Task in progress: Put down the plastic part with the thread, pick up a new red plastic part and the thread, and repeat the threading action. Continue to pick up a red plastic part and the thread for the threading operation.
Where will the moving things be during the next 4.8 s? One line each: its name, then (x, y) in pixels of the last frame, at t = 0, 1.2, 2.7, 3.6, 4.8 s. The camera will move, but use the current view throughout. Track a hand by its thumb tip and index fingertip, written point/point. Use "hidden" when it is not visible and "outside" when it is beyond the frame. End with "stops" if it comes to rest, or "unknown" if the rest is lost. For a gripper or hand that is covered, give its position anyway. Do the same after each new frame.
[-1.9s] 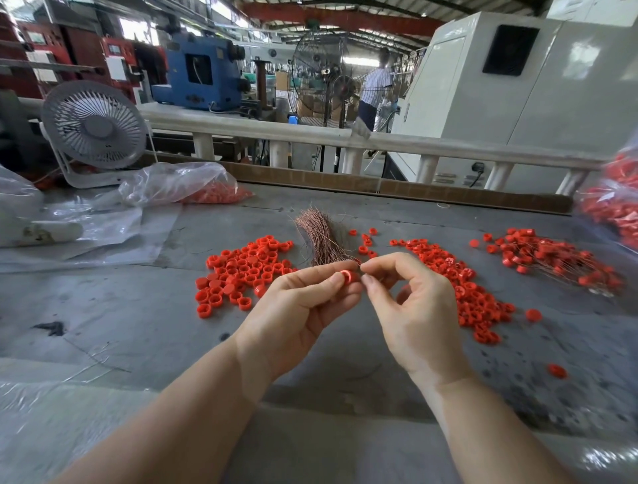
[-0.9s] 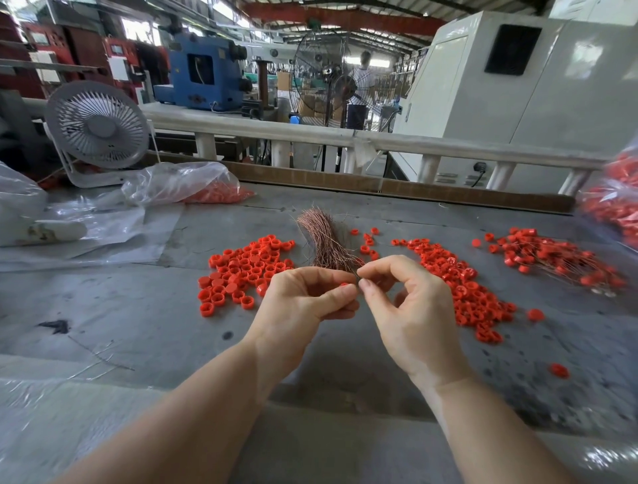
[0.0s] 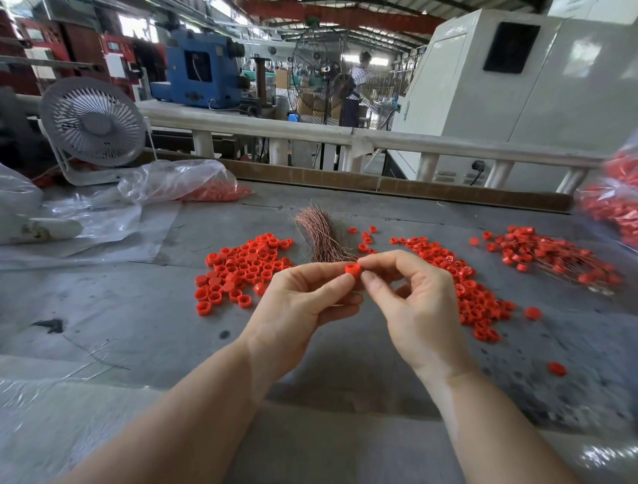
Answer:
red plastic cap: (353, 269) (352, 272) hidden (340, 286) hidden
thin copper-colored thread: (361, 269) (356, 273) (346, 280) (360, 272) hidden
left hand: (353, 281)/(366, 269) (350, 277)/(356, 272) (343, 285)/(340, 269) (334, 274)/(334, 262) (317, 287)/(323, 279)
right hand: (359, 273)/(352, 266) (350, 275)/(348, 275) (346, 284)/(345, 282) (375, 265)/(368, 273) (467, 248)/(490, 228)

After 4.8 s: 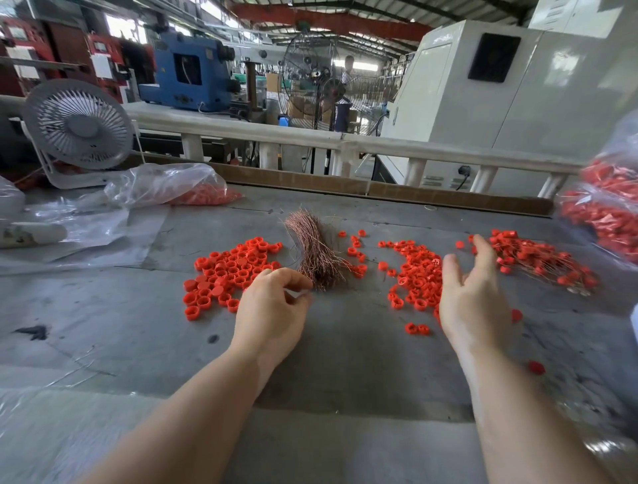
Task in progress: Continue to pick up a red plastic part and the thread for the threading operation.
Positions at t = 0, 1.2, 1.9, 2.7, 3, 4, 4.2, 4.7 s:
thin copper-colored thread: hidden hidden hidden hidden (352, 293) (334, 297) (334, 297) (403, 252)
left hand: (307, 290)/(313, 282) (301, 290)/(306, 278) (297, 293)/(291, 256) (318, 304)/(318, 294) (326, 309)/(325, 295) (337, 305)/(345, 302) (341, 307)/(348, 303) (336, 308)/(337, 290)
right hand: (451, 252)/(473, 232) (463, 299)/(444, 274) (393, 294)/(376, 280) (371, 294)/(369, 296) (356, 294)/(355, 295) (330, 303)/(332, 298) (329, 303)/(333, 300) (403, 249)/(404, 254)

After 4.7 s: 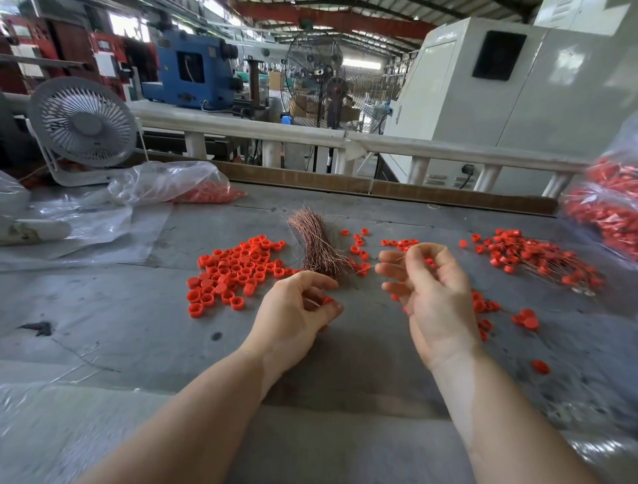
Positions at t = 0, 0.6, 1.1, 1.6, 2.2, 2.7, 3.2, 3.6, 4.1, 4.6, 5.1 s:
red plastic cap: (328, 301) (329, 307) hidden hidden hidden hidden hidden (311, 298) (310, 296) hidden hidden
thin copper-colored thread: (407, 250) (412, 241) (383, 264) (350, 290) (340, 292) (344, 286) (342, 289) (341, 295) (339, 293) (347, 287) (347, 286)
left hand: (339, 306)/(340, 288) (341, 312)/(351, 310) (348, 311)/(348, 317) (344, 295)/(348, 290) (335, 288)/(337, 293) (335, 291)/(346, 280) (335, 292)/(342, 290) (336, 293)/(341, 293) (331, 295)/(338, 293) (341, 295)/(347, 298) (342, 289)/(346, 293)
right hand: (407, 247)/(408, 252) (423, 242)/(414, 243) (391, 258)/(387, 258) (360, 287)/(356, 284) (345, 292)/(345, 296) (353, 286)/(348, 288) (349, 290)/(343, 290) (347, 294)/(338, 294) (345, 292)/(338, 292) (350, 286)/(344, 287) (352, 286)/(346, 289)

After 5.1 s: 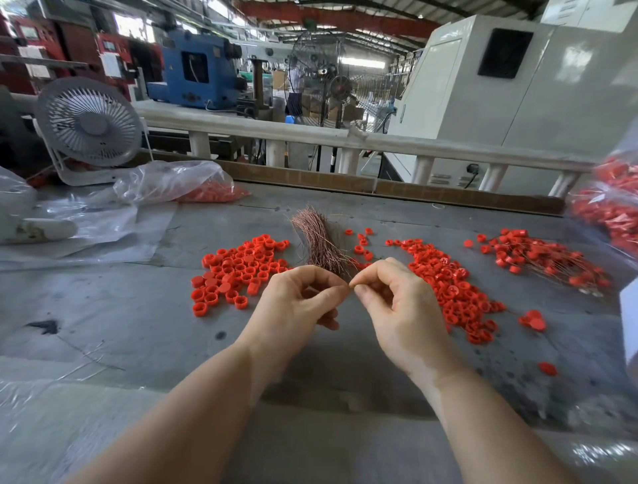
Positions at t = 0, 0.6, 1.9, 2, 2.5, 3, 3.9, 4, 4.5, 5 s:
left hand: (346, 289)/(350, 293) (342, 287)/(345, 292) (341, 279)/(346, 287) (338, 277)/(342, 283) (341, 286)/(345, 291) (343, 287)/(353, 274) (342, 292)/(351, 271) stops

